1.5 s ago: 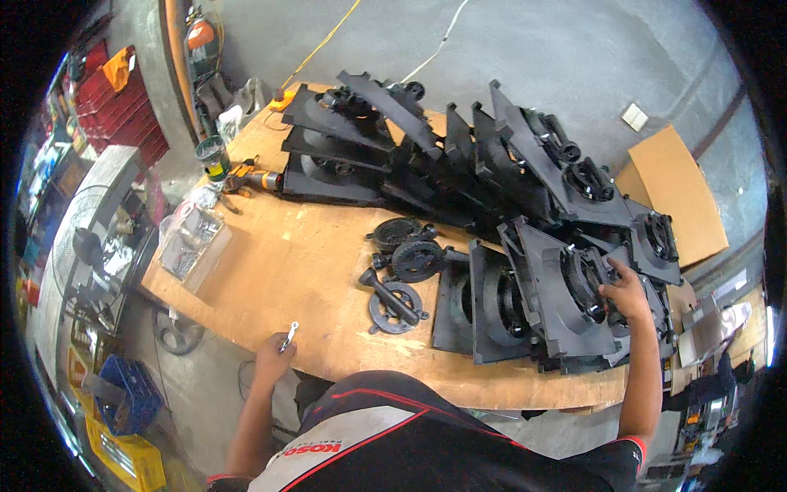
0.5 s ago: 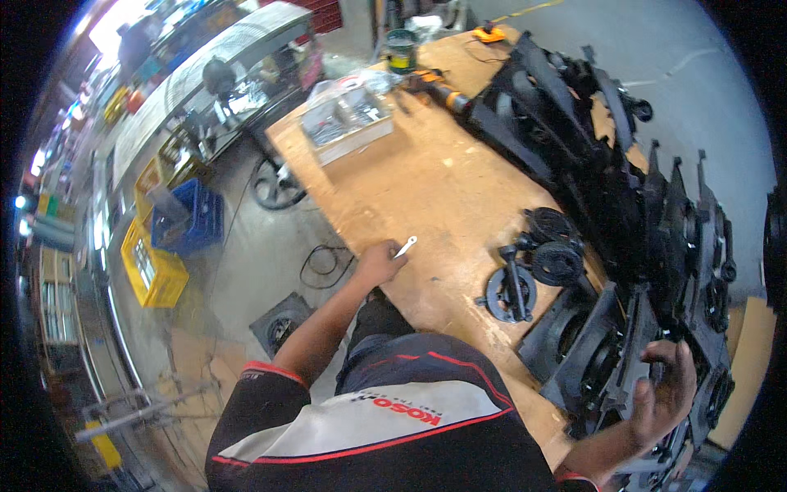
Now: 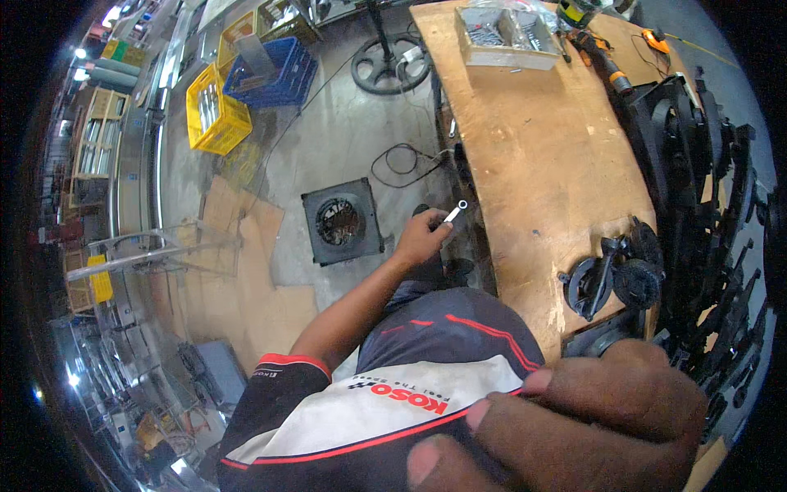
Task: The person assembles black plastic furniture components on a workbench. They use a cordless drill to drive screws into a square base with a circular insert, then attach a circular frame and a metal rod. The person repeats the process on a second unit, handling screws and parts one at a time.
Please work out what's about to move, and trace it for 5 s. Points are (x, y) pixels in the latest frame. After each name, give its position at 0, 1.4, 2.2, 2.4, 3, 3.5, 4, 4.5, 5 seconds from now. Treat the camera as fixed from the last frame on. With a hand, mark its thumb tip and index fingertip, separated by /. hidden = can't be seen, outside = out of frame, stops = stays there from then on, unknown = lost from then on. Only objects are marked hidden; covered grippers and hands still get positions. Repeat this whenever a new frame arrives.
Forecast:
small silver wrench: (454, 213) hidden hidden hidden hidden (464, 59) stops
black square stove frame: (342, 221) (342, 221) (344, 226) (341, 220) (313, 222) (329, 111) (560, 128) (629, 235) (620, 213)
black square stove frame: hidden hidden hidden hidden (348, 223) (351, 140) (522, 142) (605, 239) (600, 219)
left hand: (449, 225)/(446, 219) (373, 220)/(354, 225) (357, 206)/(351, 228) (352, 202)/(349, 222) (331, 217)/(334, 227) (315, 123)/(330, 132) (555, 123)/(539, 137) (641, 244)/(615, 238) (625, 188)/(612, 201)
right hand: (385, 472)/(318, 458) (486, 142)/(500, 113) (485, 142)/(497, 111) (486, 143)/(498, 113) (477, 148)/(484, 120) (465, 137)/(478, 118) (563, 283)/(575, 277) (592, 303)/(589, 286) (606, 281)/(610, 256)

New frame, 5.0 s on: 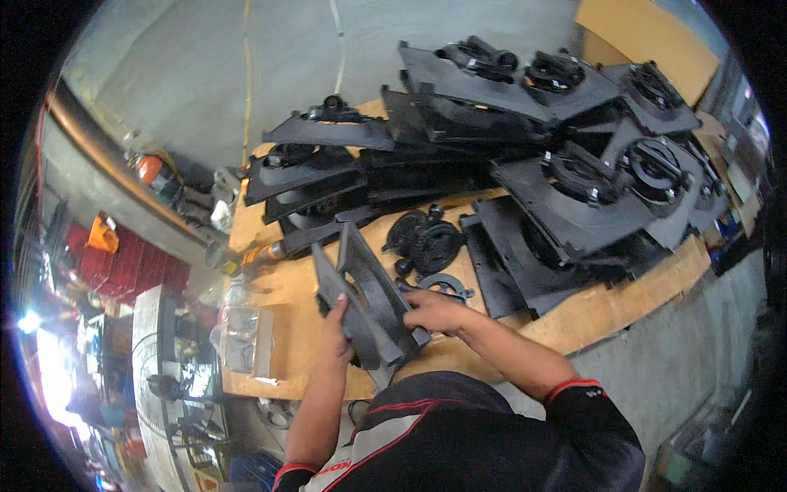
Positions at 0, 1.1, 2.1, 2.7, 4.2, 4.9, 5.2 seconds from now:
black square stove frame: (349, 314) (329, 341) (301, 375) (286, 368) (218, 354) (215, 328) (233, 330)
black square stove frame: (381, 293) (516, 306) stops
round black burner with tube: (443, 289) (443, 289) (444, 291) (395, 318) (328, 316) (328, 335) (297, 339)
left hand: (337, 296)/(355, 297) (304, 335)/(322, 325) (265, 389)/(278, 375) (248, 377)/(264, 371) (206, 392)/(201, 374) (199, 359)/(197, 346) (213, 335)/(219, 316)
right hand: (406, 321)/(391, 310) (589, 285)/(596, 262) (417, 297)/(433, 280) (393, 329)/(390, 325) (335, 296)/(328, 290) (332, 312)/(328, 300) (294, 306)/(293, 286)

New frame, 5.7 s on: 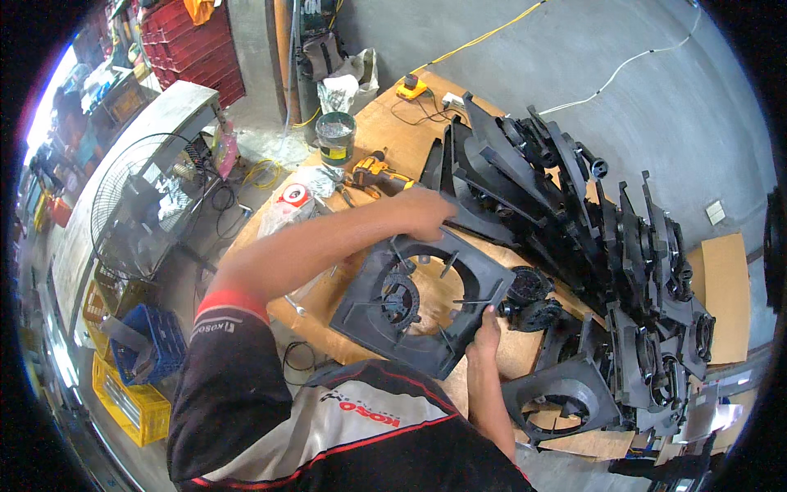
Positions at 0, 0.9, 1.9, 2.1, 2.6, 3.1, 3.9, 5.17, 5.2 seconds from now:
black square stove frame: (422, 299) (395, 295) (419, 287) stops
round black burner with tube: (397, 300) (397, 300) (421, 289) stops
silver bolt: hidden hidden hidden hidden hidden hidden hidden (325, 274) (339, 284)
left hand: (436, 239)/(445, 217) (349, 294)/(352, 281) (368, 294)/(387, 280) (373, 291)/(389, 278) (372, 289)/(393, 273) (385, 289)/(397, 276) (288, 253)/(291, 247) (318, 280)/(320, 273) (332, 291)/(334, 284)
right hand: (491, 305)/(474, 306) (457, 310)/(440, 309) (463, 310)/(465, 299) (461, 312)/(465, 300) (461, 309)/(463, 299) (464, 313)/(481, 303) (496, 324)/(504, 313) (468, 331)/(475, 317) (455, 328)/(462, 313)

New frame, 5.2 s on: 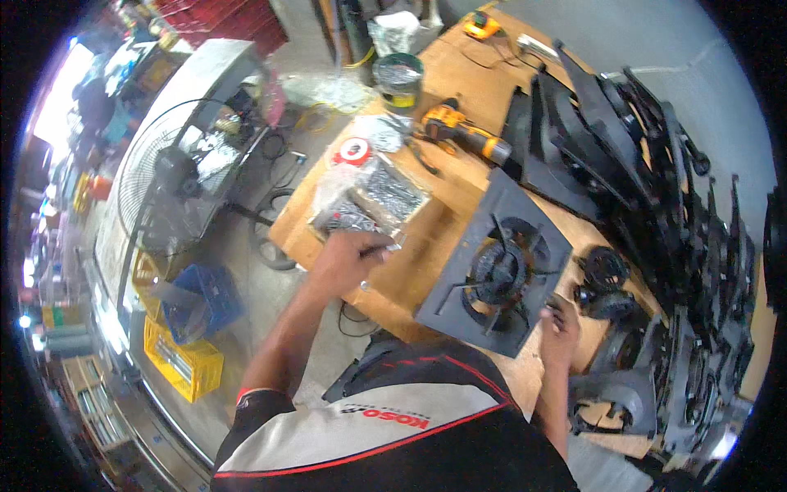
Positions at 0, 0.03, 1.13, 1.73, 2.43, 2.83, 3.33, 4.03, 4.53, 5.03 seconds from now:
silver bolt: (389, 248) (405, 262) (477, 294) (479, 299) (485, 306) (486, 304) hidden hidden hidden hidden
silver bolt: hidden hidden hidden hidden hidden hidden hidden (351, 229) (506, 267) (501, 229)
left hand: (381, 256)/(383, 247) (397, 271)/(399, 260) (350, 225)/(348, 214) (329, 225)/(328, 220) (323, 218)/(323, 214) (338, 228)/(336, 230) (345, 223)/(342, 222) (357, 235)/(351, 232) (480, 264)/(467, 258) (458, 236)/(454, 219)
right hand: (541, 314)/(549, 298) (529, 313)/(538, 295) (476, 298)/(483, 295) (476, 300)/(480, 298) (481, 307)/(490, 302) (492, 302)/(496, 301) (516, 320)/(519, 317) (511, 314)/(516, 305) (510, 276)/(509, 266) (505, 235)/(503, 229)

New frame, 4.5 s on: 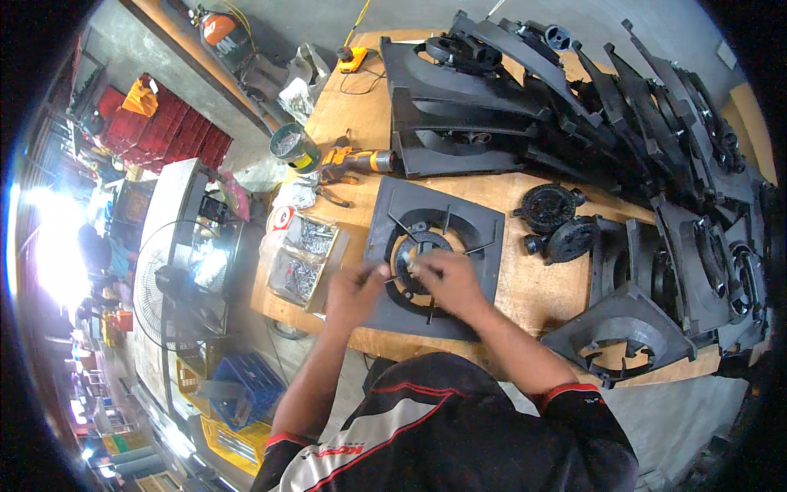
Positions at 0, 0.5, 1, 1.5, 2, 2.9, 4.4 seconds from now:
black square stove frame: (430, 257) (422, 262) (418, 264) (416, 263) (417, 259) (449, 259) (453, 259)
round black burner with tube: (422, 258) (419, 266) (419, 268) (417, 268) (417, 265) (442, 262) (448, 263)
silver bolt: (412, 261) (417, 229) (405, 231) (404, 230) (411, 229) hidden hidden
left hand: (383, 269)/(379, 268) (378, 253)/(377, 240) (370, 263)/(374, 247) (369, 267)/(377, 251) (374, 250)/(380, 243) (338, 248)/(338, 243) (342, 256)/(343, 249)
right hand: (417, 267)/(416, 258) (422, 232)/(422, 228) (411, 234)/(409, 229) (407, 231)/(408, 226) (412, 228)/(417, 222) (487, 300)/(491, 292) (496, 307)/(499, 301)

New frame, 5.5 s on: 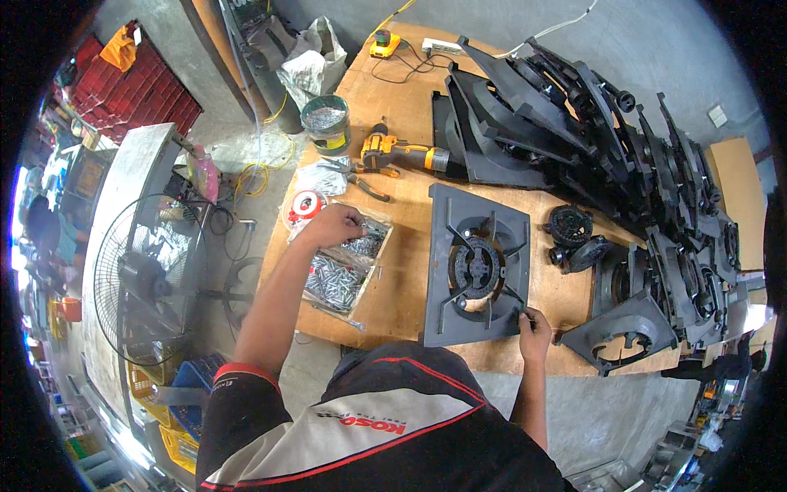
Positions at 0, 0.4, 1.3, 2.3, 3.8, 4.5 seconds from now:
yellow cordless drill: (402, 153) (402, 153) (389, 150) (555, 273) (522, 333) (523, 332)
small silver nuts: (362, 226) (363, 220) hidden (421, 305) hidden hidden
left hand: (364, 234)/(359, 227) (367, 221)/(367, 223) (414, 274)/(413, 275) (428, 310)/(432, 309) unknown
right hand: (523, 316)/(525, 311) (525, 317)/(527, 311) (402, 155)/(402, 138) (538, 312)/(543, 276) (513, 361)/(512, 337) (514, 357)/(514, 330)

